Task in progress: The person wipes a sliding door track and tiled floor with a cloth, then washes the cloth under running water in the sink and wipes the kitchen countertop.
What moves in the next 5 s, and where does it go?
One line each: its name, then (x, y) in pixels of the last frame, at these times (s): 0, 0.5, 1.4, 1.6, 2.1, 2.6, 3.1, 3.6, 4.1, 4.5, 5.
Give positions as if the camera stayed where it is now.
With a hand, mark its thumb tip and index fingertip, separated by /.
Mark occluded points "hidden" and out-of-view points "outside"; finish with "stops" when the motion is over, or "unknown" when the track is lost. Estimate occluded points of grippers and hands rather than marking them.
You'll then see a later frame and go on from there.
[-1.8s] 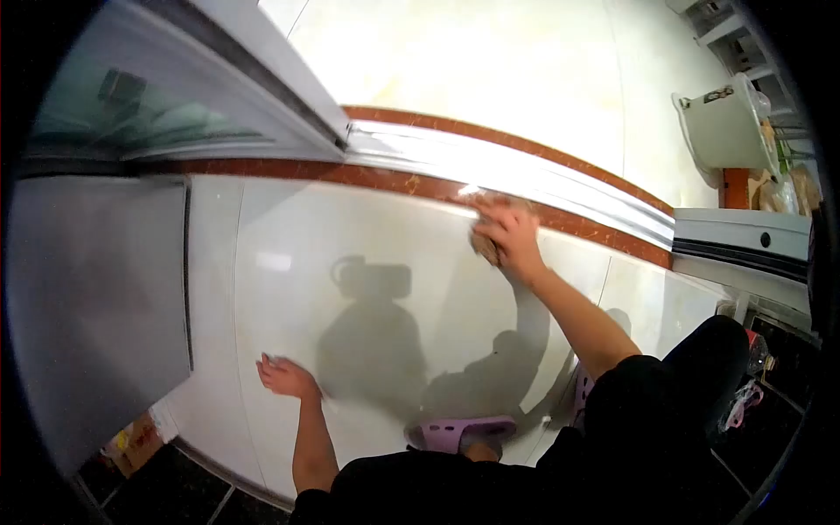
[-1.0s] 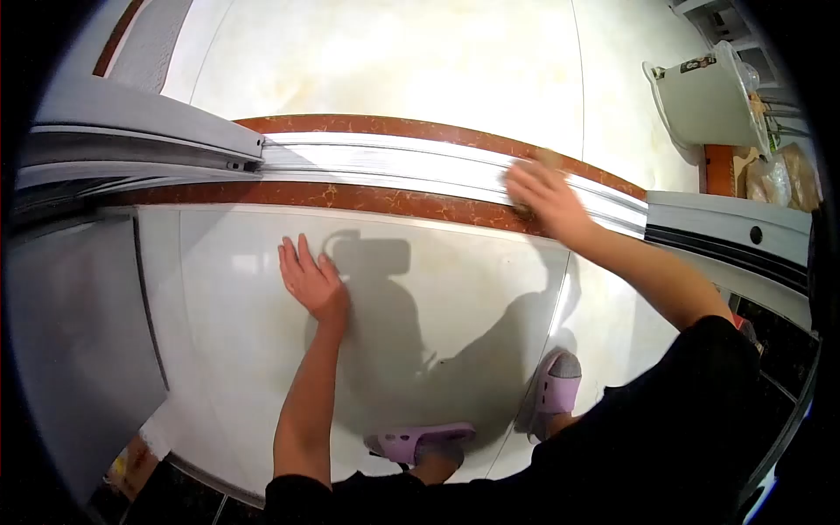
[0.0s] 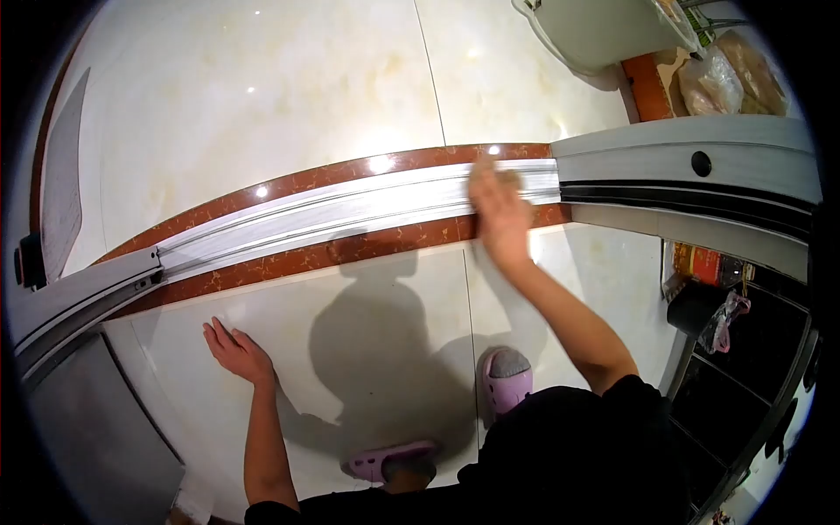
brown cleaning cloth: (491, 181) (543, 164) (514, 184) (501, 188) (309, 226) (467, 197) (299, 264) (335, 196) (279, 368) (235, 205) (235, 332)
right hand: (494, 211)/(477, 178) (542, 188)/(545, 160) (537, 213)/(513, 189) (516, 225)/(488, 205) (330, 257)/(308, 260) (481, 217)/(457, 209) (313, 287)/(301, 297) (358, 225)/(319, 215) (282, 367)/(270, 378) (260, 245)/(225, 231) (243, 324)/(239, 332)

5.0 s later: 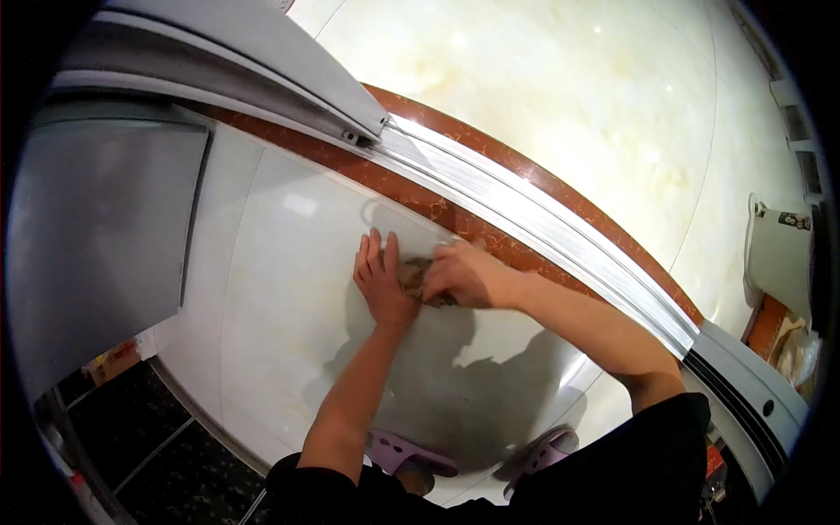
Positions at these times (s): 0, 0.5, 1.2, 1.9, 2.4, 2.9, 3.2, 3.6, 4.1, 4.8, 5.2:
brown cleaning cloth: (430, 277) (417, 156) (495, 201) (434, 216) (497, 216) (574, 239) (668, 340) (703, 323) (573, 376) (648, 369) (663, 362)
right hand: (449, 278)/(436, 281) (413, 182)/(387, 168) (502, 238)/(480, 221) (445, 251)/(423, 238) (509, 251)/(494, 247) (574, 279)/(556, 260) (664, 373)/(660, 352) (690, 336)/(701, 318) (586, 363)/(575, 359) (651, 382)/(654, 369) (642, 379)/(652, 362)

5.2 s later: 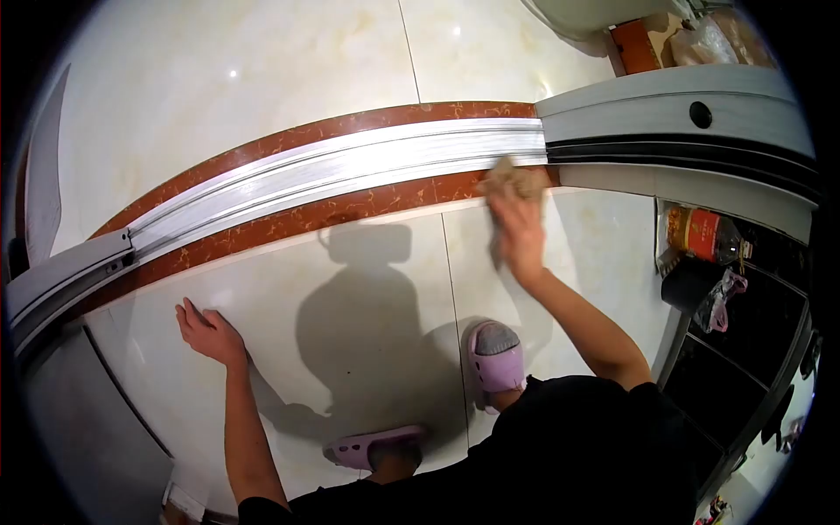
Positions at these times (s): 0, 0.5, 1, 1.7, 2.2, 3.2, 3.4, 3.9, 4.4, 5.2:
brown cleaning cloth: (512, 184) (492, 180) (391, 231) (347, 254) (308, 233) (245, 267) (286, 346) (243, 329) (131, 325) (125, 332)
left hand: (203, 311)/(185, 298) (203, 311)/(185, 298) (204, 312)/(184, 299) (204, 314)/(184, 301) (206, 315)/(184, 303) (205, 313)/(182, 303) (201, 318)/(180, 307) (197, 422)/(186, 419) stops
right hand: (505, 220)/(493, 195) (491, 211)/(475, 189) (411, 253)/(379, 243) (369, 263)/(346, 261) (335, 256)/(301, 249) (272, 272)/(239, 273) (302, 346)/(286, 355) (265, 338)/(248, 349) (140, 329)/(129, 336) (139, 339)/(128, 343)

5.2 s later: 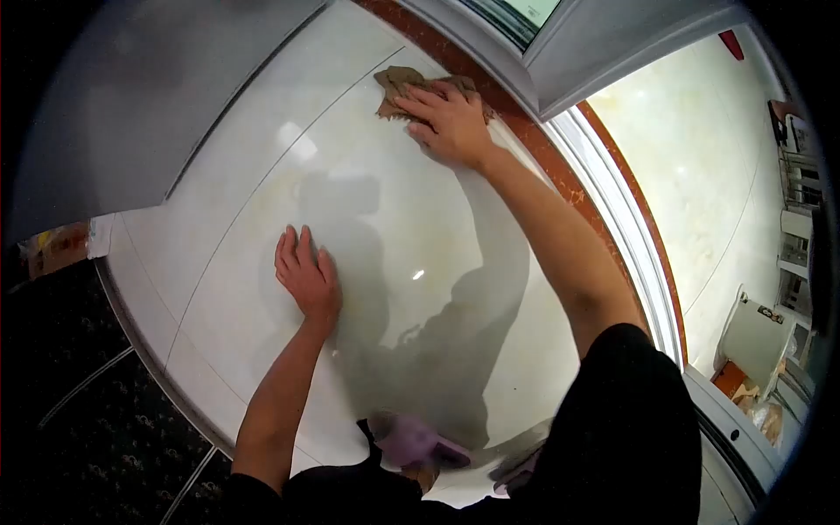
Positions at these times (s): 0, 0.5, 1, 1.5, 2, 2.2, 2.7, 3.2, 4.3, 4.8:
brown cleaning cloth: (420, 96) (456, 233) (451, 364) (330, 239) (411, 144) (504, 170) (502, 138) (586, 328) (448, 237) (535, 215)
left hand: (320, 252)/(305, 228) (320, 250)/(305, 227) (318, 251)/(300, 228) (289, 260)/(265, 241) (294, 264)/(284, 243) (296, 260)/(287, 241) (306, 257)/(297, 241) (307, 253)/(299, 237) (309, 255)/(303, 238) (366, 248)/(345, 213)
right hand: (417, 122)/(399, 102) (466, 248)/(444, 249) (456, 378)/(445, 381) (349, 266)/(326, 258) (417, 160)/(394, 148) (505, 206)/(496, 183) (494, 175)/(483, 149) (594, 345)/(591, 330) (461, 260)/(438, 236) (546, 260)/(529, 244)

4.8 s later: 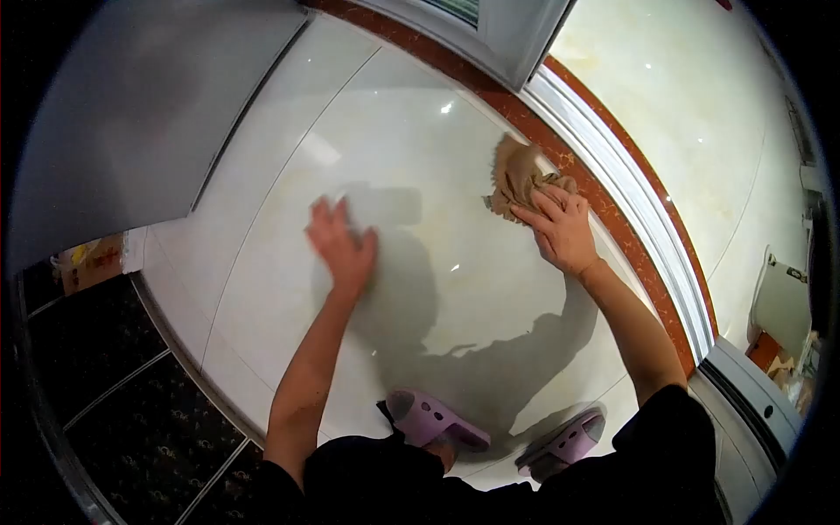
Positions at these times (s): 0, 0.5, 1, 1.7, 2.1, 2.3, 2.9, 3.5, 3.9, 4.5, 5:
brown cleaning cloth: (522, 181) (524, 183) (525, 182) (524, 182) (523, 181) (524, 182) (524, 179) (516, 255) (378, 196) (296, 56) (403, 101)
left hand: (368, 231)/(344, 201) (435, 202)/(398, 142) (433, 205)/(397, 141) (433, 201)/(397, 138) (439, 196)/(395, 137) (432, 205)/(399, 143) (376, 205)/(371, 172) (287, 226)/(275, 216) (286, 227)/(274, 215) (291, 224)/(272, 212) (293, 226)/(272, 213)
right hand: (542, 225)/(520, 210) (546, 227)/(524, 211) (544, 229)/(525, 211) (545, 229)/(525, 211) (544, 229)/(523, 211) (543, 228)/(524, 209) (537, 227)/(525, 199) (525, 254)/(505, 245) (386, 207)/(375, 197) (296, 82)/(280, 85) (414, 122)/(401, 102)

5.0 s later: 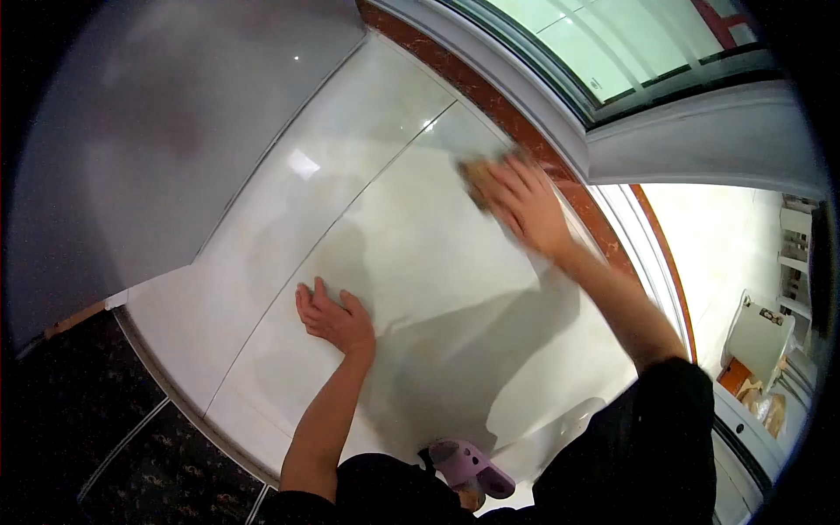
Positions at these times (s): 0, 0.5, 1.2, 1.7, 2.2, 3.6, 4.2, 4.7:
brown cleaning cloth: (488, 181) (434, 125) (565, 368) (451, 313) (438, 266) (567, 420) (618, 392) (601, 386)
left hand: (340, 296)/(317, 281) (339, 296)/(317, 281) (340, 292)/(315, 279) (340, 294)/(317, 281) (343, 294)/(320, 281) (339, 290)/(316, 280) (517, 301)/(520, 275) (596, 329)/(605, 309)
right hand: (498, 207)/(486, 182) (447, 120)/(427, 111) (568, 357)/(570, 348) (463, 328)/(440, 313) (448, 292)/(439, 287) (568, 422)/(564, 422) (618, 402)/(619, 398) (598, 396)/(597, 388)

